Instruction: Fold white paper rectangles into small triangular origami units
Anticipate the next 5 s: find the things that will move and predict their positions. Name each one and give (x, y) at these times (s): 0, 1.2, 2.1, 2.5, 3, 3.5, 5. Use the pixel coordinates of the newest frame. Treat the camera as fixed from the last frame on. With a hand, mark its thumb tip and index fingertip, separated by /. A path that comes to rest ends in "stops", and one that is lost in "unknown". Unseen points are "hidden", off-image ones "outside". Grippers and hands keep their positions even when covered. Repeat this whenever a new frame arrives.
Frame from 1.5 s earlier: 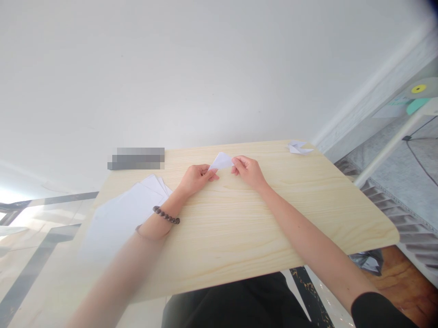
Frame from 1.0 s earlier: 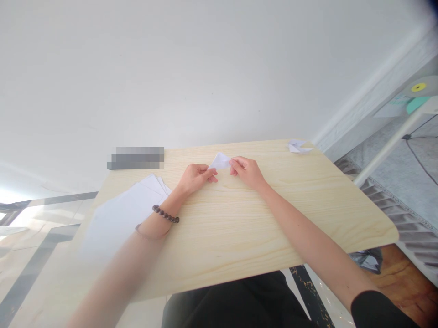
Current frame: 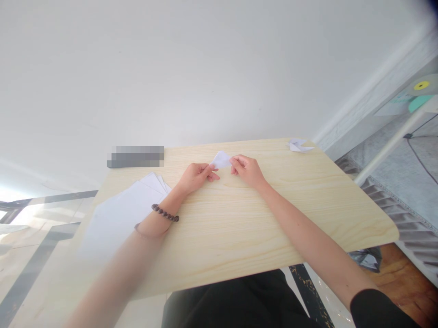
folded white paper: (222, 160) (220, 164) (222, 165) (223, 167) (225, 166) (220, 170) (218, 173)
left hand: (215, 165)/(219, 173) (222, 173)/(218, 161) (222, 175)/(217, 160) (215, 164)/(218, 164) (216, 164)/(217, 172) (214, 160)/(218, 173) (215, 164)/(215, 175)
right hand: (232, 160)/(230, 166) (226, 172)/(227, 172) (230, 168)/(230, 172) (229, 169)/(229, 166) (230, 166)/(231, 164) (225, 172)/(224, 170) (225, 167)/(229, 175)

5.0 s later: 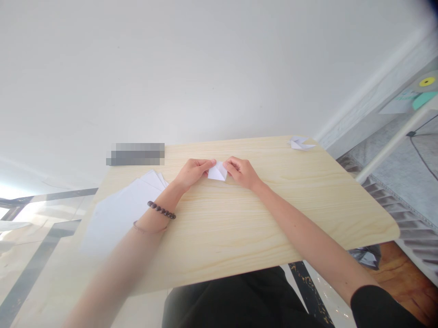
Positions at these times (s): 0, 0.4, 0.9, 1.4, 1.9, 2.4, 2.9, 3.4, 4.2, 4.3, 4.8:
left hand: (216, 161)/(215, 173) (216, 161)/(215, 174) (216, 163)/(218, 167) (219, 166)/(220, 166) (220, 170)/(220, 165) (221, 173)/(221, 172) (217, 165)/(217, 175) (216, 164)/(217, 167) (221, 174)/(221, 173) (222, 175)/(221, 171) (221, 173)/(218, 178)

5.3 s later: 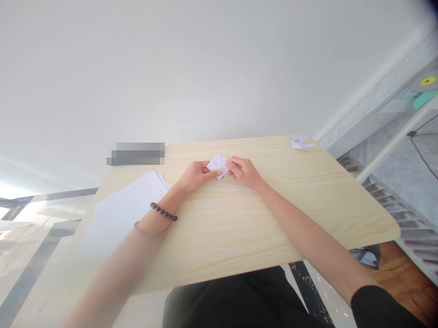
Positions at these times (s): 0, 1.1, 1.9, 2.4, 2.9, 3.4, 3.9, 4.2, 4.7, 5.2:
folded white paper: (218, 166) (217, 174) (217, 177) (221, 168) (221, 170) stops
left hand: (222, 173)/(220, 175) (216, 163)/(217, 166) (218, 165)/(217, 169) (220, 173)/(221, 162) (224, 176)/(222, 169) (221, 174)/(221, 169) (215, 168)/(217, 166) (215, 167)/(217, 166) (214, 168)/(213, 167) (214, 169)/(215, 164)
right hand: (227, 163)/(230, 173) (224, 169)/(229, 178) (224, 172)/(230, 181) (227, 163)/(231, 172) (229, 170)/(225, 166) (228, 169)/(226, 171) (227, 167)/(224, 169) (225, 165)/(223, 166) stops

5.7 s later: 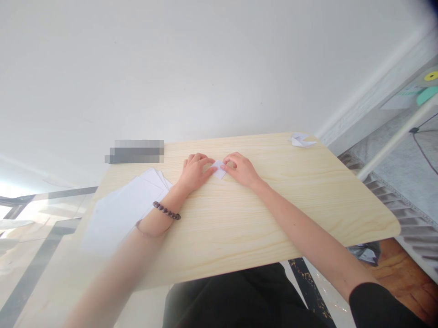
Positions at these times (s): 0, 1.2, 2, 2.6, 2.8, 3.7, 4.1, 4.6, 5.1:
left hand: (215, 169)/(215, 163) (218, 170)/(216, 172) (218, 171)/(217, 176) (217, 173)/(213, 179) (217, 171)/(215, 178) (217, 167)/(216, 173) (220, 170)/(220, 170) (217, 168)/(215, 176) (214, 165)/(218, 171)
right hand: (223, 167)/(224, 166) (222, 167)/(224, 171) (222, 168)/(227, 178) (222, 173)/(230, 179) (223, 172)/(229, 179) (222, 171)/(229, 180) (223, 168)/(228, 177) (223, 166)/(233, 176) (223, 164)/(231, 176)

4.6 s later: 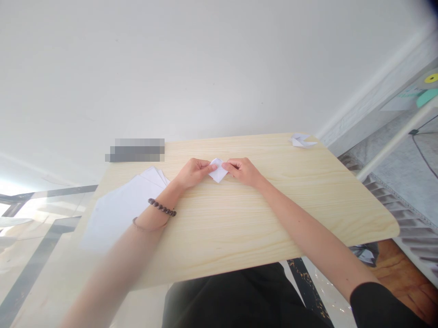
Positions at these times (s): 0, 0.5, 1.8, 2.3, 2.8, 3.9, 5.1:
folded white paper: (218, 170) (218, 168) (215, 176) (217, 175) (219, 169) (216, 161) (217, 161)
left hand: (218, 167)/(216, 176) (215, 164)/(219, 171) (219, 172)/(215, 178) (217, 165)/(214, 176) (220, 170)/(217, 172) (219, 169)/(217, 163) (217, 166)/(216, 167)
right hand: (224, 166)/(233, 176) (224, 163)/(232, 175) (222, 170)/(224, 176) (223, 168)/(226, 174) (226, 162)/(225, 166) (226, 165)/(230, 173) (222, 172)/(226, 175)

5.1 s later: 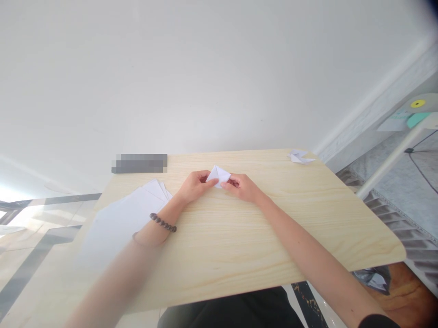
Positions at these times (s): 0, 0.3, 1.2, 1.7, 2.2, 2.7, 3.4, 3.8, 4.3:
right hand: (224, 186)/(227, 190) (223, 190)/(229, 192) (224, 185)/(222, 182) (229, 176)/(227, 175) (229, 180)/(227, 183) (228, 178)/(224, 179) (226, 181)/(224, 179) stops

